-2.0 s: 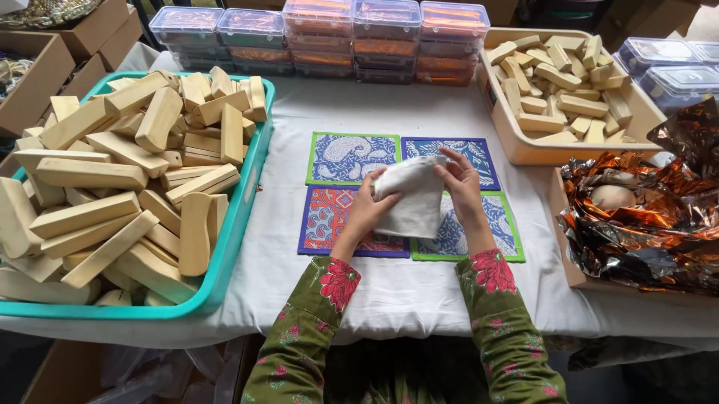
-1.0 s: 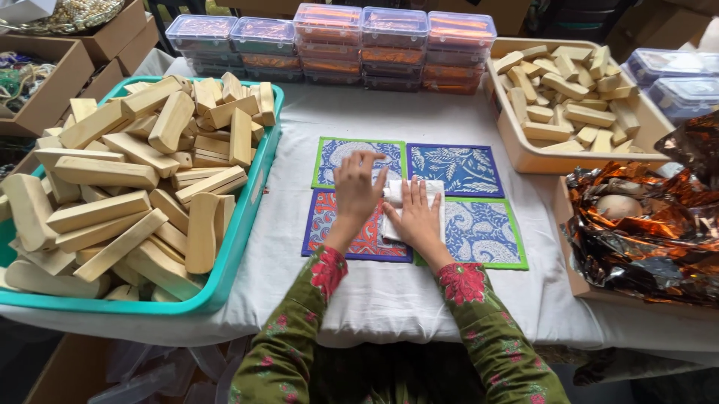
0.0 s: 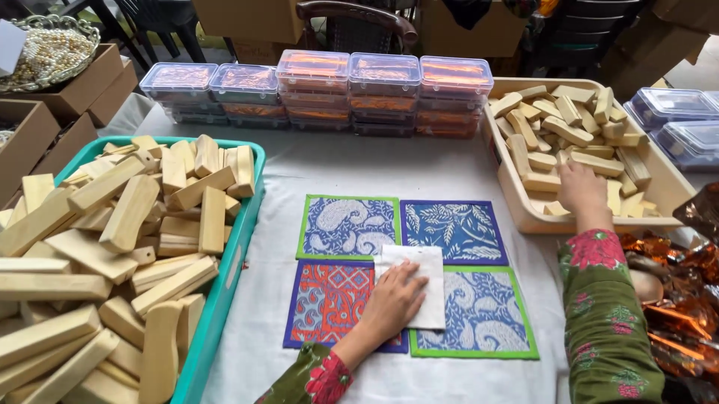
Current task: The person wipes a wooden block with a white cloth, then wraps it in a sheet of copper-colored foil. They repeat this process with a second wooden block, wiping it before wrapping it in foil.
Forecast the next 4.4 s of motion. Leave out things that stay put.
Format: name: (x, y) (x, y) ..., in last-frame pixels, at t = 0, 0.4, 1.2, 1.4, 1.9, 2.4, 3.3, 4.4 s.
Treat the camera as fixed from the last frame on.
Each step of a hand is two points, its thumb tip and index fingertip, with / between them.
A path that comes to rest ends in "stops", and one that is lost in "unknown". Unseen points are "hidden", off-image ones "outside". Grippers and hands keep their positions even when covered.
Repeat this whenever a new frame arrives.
white cloth: (413, 281) (413, 281) (413, 281) (413, 281) (403, 266) (449, 384) (379, 255) (408, 252)
pale wooden block: hidden hidden (537, 138) (545, 118) (426, 191) (394, 248) hidden (393, 228)
pale wooden block: hidden hidden (517, 127) (518, 112) (350, 306) (354, 344) hidden outside
left hand: (424, 295)/(424, 279) (422, 298)/(423, 280) (421, 298)/(422, 280) (435, 315)/(430, 285) (434, 317)/(417, 304) (454, 353)/(449, 343) (358, 243)/(347, 230) (405, 275)/(382, 236)
right hand: (563, 184)/(559, 164) (543, 189)/(544, 177) (525, 157)/(553, 128) (526, 136)/(554, 110) (428, 217)/(420, 174) (403, 265)/(389, 234) (384, 267)/(384, 240) (411, 242)/(402, 232)

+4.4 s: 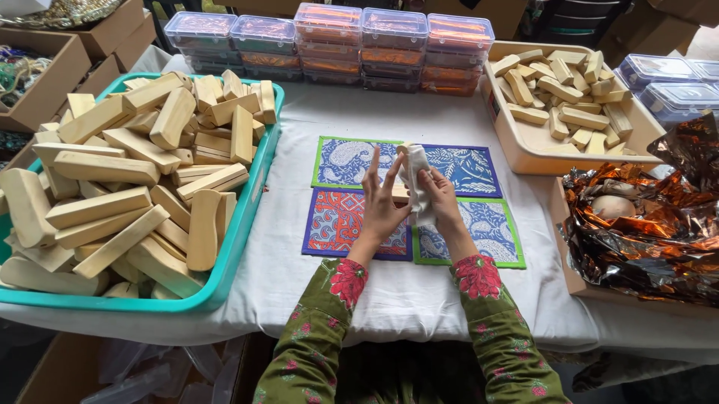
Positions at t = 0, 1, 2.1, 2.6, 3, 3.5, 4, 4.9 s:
white cloth: (418, 183) (441, 161) (444, 160) (421, 195) (441, 178) (448, 158) (419, 185) (411, 189)
pale wooden block: (406, 160) (441, 183) (442, 193) (400, 177) (422, 179) (443, 183) (399, 180) (393, 170)
left hand: (416, 199)/(399, 154) (438, 214)/(435, 195) (447, 228)/(416, 165) (423, 200)/(380, 153) (418, 188)/(404, 171) (442, 218)/(433, 186) (404, 180)/(370, 147) (413, 194)/(382, 156)
right hand: (422, 172)/(413, 167) (459, 165)/(437, 161) (463, 166)/(441, 164) (420, 179)/(410, 178) (464, 169)/(440, 165) (465, 168)/(439, 165) (427, 174)/(417, 174) (414, 181)/(406, 178)

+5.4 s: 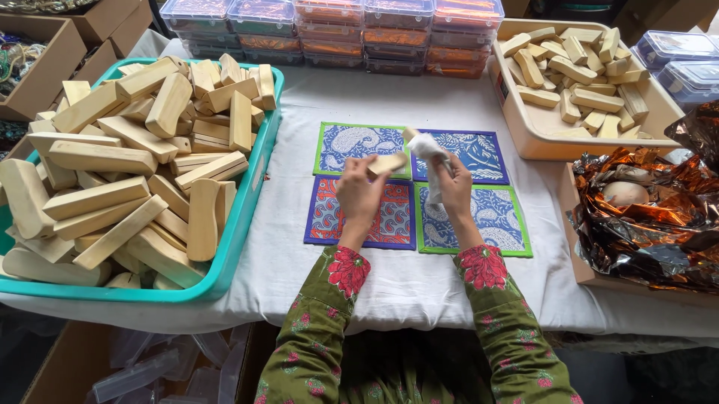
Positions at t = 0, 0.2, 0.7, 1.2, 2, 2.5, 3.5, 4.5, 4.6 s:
white cloth: (429, 157) (404, 175) (460, 141) (406, 172) (460, 144) (419, 168) (455, 143) (473, 142) (449, 145)
pale wooden block: (411, 137) (396, 161) stops
pale wooden block: (386, 164) (371, 149) (444, 172) (390, 149) (448, 182) (413, 161) (437, 169) (458, 172) (450, 175)
left hand: (393, 180)/(379, 162) (371, 158)/(355, 149) (438, 200)/(430, 177) (417, 187)/(389, 145) (434, 194)/(435, 176) (426, 187)/(384, 142) (423, 181)/(407, 180) (437, 205)/(438, 186) (437, 203)/(437, 182)
right hand: (435, 160)/(432, 151) (415, 174)/(415, 172) (475, 151)/(453, 140) (410, 171)/(401, 163) (468, 153)/(457, 149) (420, 168)/(410, 161) (462, 151)/(446, 144) (484, 153)/(463, 151) (473, 157)/(448, 155)

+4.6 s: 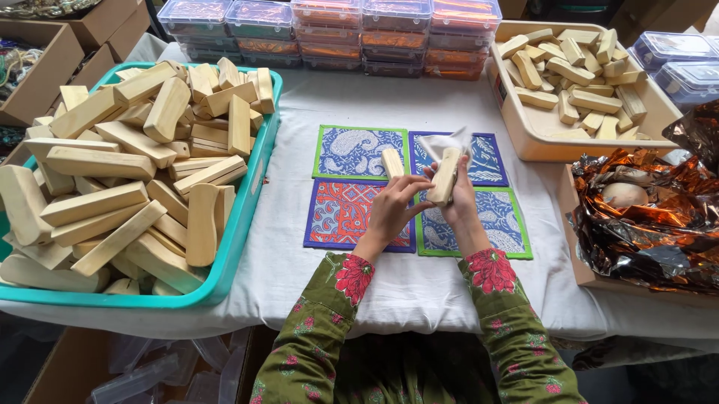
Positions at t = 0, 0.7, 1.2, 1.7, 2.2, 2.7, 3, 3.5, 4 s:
white cloth: (445, 146) (424, 159) (455, 139) (430, 160) (422, 169) (463, 157) (506, 158) (535, 168) (531, 171)
pale wooden block: (445, 176) (408, 168) (444, 183) (425, 156) (408, 178) (402, 165) (361, 161) (363, 164) (364, 166)
left hand: (433, 205)/(433, 184) (409, 182)/(390, 151) (433, 204)/(431, 184) (421, 187)/(395, 148) (426, 208)/(403, 150) (413, 181)/(395, 160) (353, 156)/(364, 158) stops
right hand: (469, 158)/(444, 156) (432, 163)/(422, 160) (463, 154)/(451, 152) (432, 165)/(412, 164) (415, 177)/(414, 186) (501, 152)/(467, 156) (517, 168)/(512, 160) (519, 172)/(544, 182) (523, 170)/(541, 170)

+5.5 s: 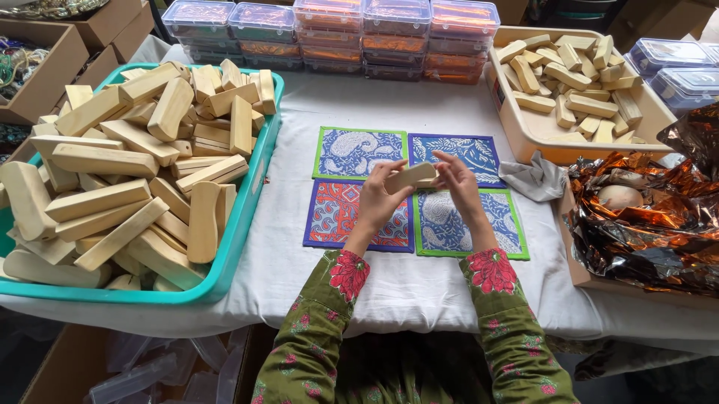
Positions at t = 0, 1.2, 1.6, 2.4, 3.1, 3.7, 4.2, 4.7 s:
left hand: (412, 186)/(405, 159) (396, 191)/(399, 166) (393, 193)/(398, 170) (398, 184)/(389, 168) (399, 204)/(396, 166) (399, 203)/(395, 165) (396, 204)/(393, 166) (404, 207)/(394, 167)
right hand: (438, 166)/(434, 153) (429, 188)/(426, 166) (427, 197)/(425, 172) (431, 183)/(430, 170) (429, 207)/(425, 173) (430, 206)/(430, 166) stops

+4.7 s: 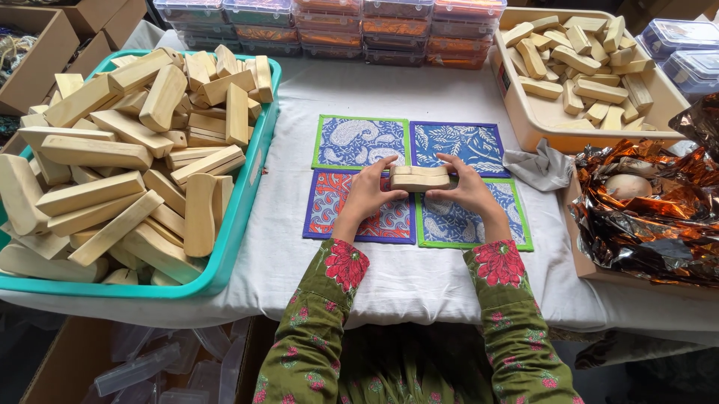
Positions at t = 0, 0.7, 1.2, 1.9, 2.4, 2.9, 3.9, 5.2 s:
copper and silver foil sheet: hidden hidden (621, 224) (568, 151) (413, 155) (424, 149) (388, 112) (426, 114)
left hand: (405, 196)/(396, 156) (408, 181)/(397, 156) (408, 181)/(399, 157) (407, 175)/(396, 151) (395, 159)/(368, 135) (372, 149)/(357, 136) (365, 150)/(367, 147) (409, 170)/(409, 170)
right hand: (426, 197)/(437, 155) (565, 188)/(581, 160) (626, 218)/(640, 217) (632, 126)/(638, 130) (459, 141)/(461, 145) (471, 144)/(480, 129) (461, 147)/(485, 123) (461, 153)/(478, 119)

